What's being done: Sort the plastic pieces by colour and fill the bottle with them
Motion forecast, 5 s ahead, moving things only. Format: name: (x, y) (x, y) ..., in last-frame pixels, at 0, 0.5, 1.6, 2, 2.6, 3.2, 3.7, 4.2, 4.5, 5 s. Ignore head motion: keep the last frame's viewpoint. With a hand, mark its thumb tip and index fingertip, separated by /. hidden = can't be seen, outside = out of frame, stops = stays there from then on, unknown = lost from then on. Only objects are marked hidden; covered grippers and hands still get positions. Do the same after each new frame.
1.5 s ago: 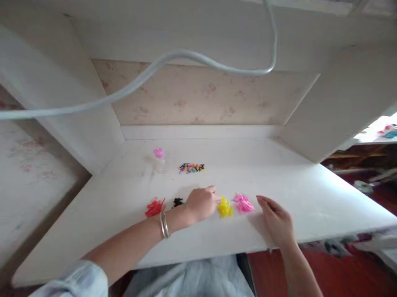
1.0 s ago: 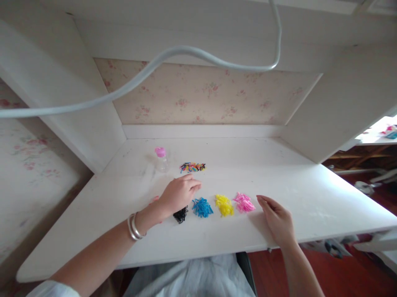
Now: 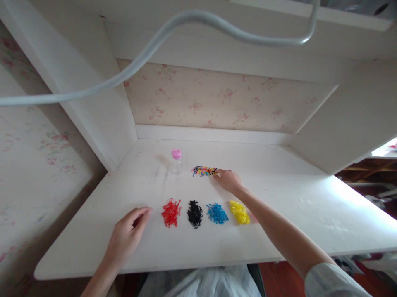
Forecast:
small yellow plastic piece: (215, 175) (218, 174) (247, 202) hidden hidden hidden hidden hidden hidden hidden
small blue plastic piece: hidden hidden hidden hidden hidden (201, 174) (219, 205) hidden hidden hidden
left hand: (149, 214)/(150, 210) (151, 214)/(152, 211) (167, 209)/(169, 208) (197, 192)/(198, 195) (203, 176)/(202, 177) (202, 172)/(202, 174) (218, 203)/(215, 210) (190, 201)/(191, 206) (152, 216)/(152, 214) (151, 215)/(153, 212)
right hand: (216, 175)/(215, 174) (222, 173)/(219, 175) (253, 205)/(248, 209) (278, 208)/(275, 207) (283, 213)/(279, 212) (283, 213)/(279, 211) (283, 213)/(279, 211) (274, 202)/(270, 201) (227, 186)/(223, 188) (211, 174)/(208, 173)

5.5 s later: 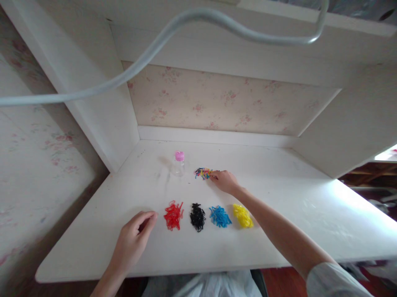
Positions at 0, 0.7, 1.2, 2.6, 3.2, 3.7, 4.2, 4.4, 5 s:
small blue plastic piece: hidden hidden hidden (213, 179) (212, 199) (220, 208) hidden hidden hidden
small blue plastic piece: hidden hidden hidden (210, 180) (210, 199) (208, 204) (222, 208) hidden hidden
left hand: (155, 218)/(158, 215) (156, 218)/(158, 214) (157, 219)/(159, 215) (158, 217)/(160, 216) (211, 200)/(212, 202) (207, 203)/(209, 203) (220, 208)/(219, 214) (219, 210)/(226, 209) (168, 203)/(169, 199)
right hand: (211, 177)/(209, 176) (216, 175)/(215, 177) (218, 176)/(215, 177) (216, 179)/(216, 184) (215, 198)/(214, 205) (226, 207)/(227, 217) (249, 203)/(243, 207) (255, 205)/(249, 209) (244, 196)/(239, 199)

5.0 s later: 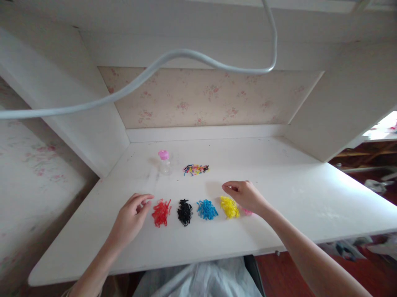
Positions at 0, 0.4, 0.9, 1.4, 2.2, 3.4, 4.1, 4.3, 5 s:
small yellow plastic piece: hidden hidden (199, 171) (222, 184) (235, 196) (231, 192) stops
left hand: (151, 201)/(153, 198) (137, 210)/(138, 207) (138, 211)/(139, 208) (140, 211)/(142, 208) (173, 204)/(176, 202) (199, 171)/(198, 172) stops
right hand: (226, 188)/(223, 191) (197, 177)/(198, 175) (198, 171)/(199, 174) (224, 184)/(222, 188) (240, 197)/(234, 200) (267, 198)/(263, 196) stops

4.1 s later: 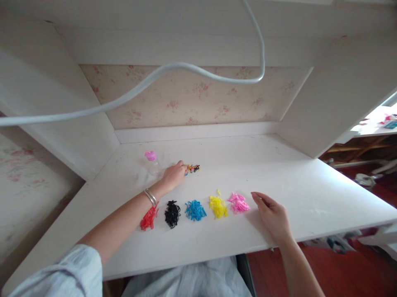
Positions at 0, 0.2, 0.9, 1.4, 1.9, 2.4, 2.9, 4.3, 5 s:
small yellow plastic piece: hidden hidden hidden (189, 171) (214, 197) hidden hidden hidden hidden
left hand: (187, 171)/(186, 173) (186, 172)/(187, 172) (186, 171)/(186, 172) (188, 170)/(189, 173) (212, 198)/(213, 200) (182, 188)/(185, 191) (125, 216)/(129, 215) (131, 214)/(134, 213) (170, 182)/(173, 179)
right hand: (254, 197)/(252, 194) (254, 197)/(251, 194) (254, 197)/(252, 194) (255, 196)/(252, 194) (254, 197)/(252, 194) (225, 191)/(223, 194) (220, 192)/(218, 196) (256, 195)/(256, 193) (256, 196)/(255, 195)

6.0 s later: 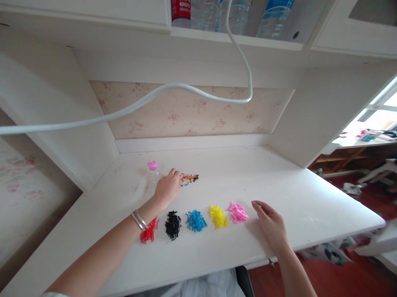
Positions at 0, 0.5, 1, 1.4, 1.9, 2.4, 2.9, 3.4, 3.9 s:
small pink plastic piece: (181, 176) (237, 205) hidden hidden hidden hidden hidden hidden hidden
small yellow plastic piece: hidden hidden hidden hidden hidden (184, 180) (195, 182) (220, 208) hidden
left hand: (182, 176)/(182, 178) (238, 207)/(235, 212) (193, 190)/(196, 192) (123, 228)/(125, 226) (120, 232)/(124, 228) (121, 231)/(126, 226) (124, 232)/(129, 227) (129, 232)/(132, 229) (130, 231)/(132, 227)
right hand: (254, 204)/(252, 203) (255, 204)/(252, 203) (255, 204)/(252, 204) (244, 198)/(243, 198) (188, 181)/(189, 183) (185, 179)/(188, 182) (198, 182)/(199, 186) (223, 208)/(220, 212) (241, 217)/(240, 217)

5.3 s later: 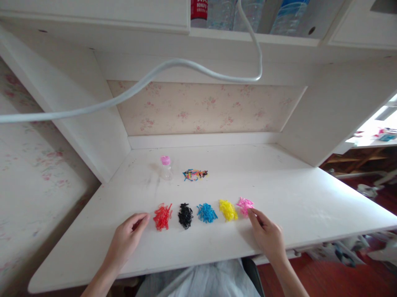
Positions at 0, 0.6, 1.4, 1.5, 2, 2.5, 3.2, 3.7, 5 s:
small black plastic piece: hidden hidden (206, 185) (206, 185) (206, 185) (205, 185) (203, 185) (198, 187) hidden
small yellow plastic piece: hidden hidden (198, 174) (199, 174) (227, 201) hidden hidden hidden hidden
left hand: (148, 217)/(150, 216) (198, 185)/(197, 186) (198, 173)/(197, 176) (200, 174)/(200, 178) (226, 200)/(227, 202) (214, 190)/(216, 191) (135, 225)/(136, 224) (136, 226)/(138, 224) (142, 226)/(143, 225)
right hand: (250, 213)/(248, 213) (250, 213)/(248, 213) (251, 213)/(248, 213) (251, 213)/(249, 213) (251, 213)/(249, 213) (251, 211)/(248, 212) (205, 187)/(206, 186) (202, 188)/(203, 192) unknown

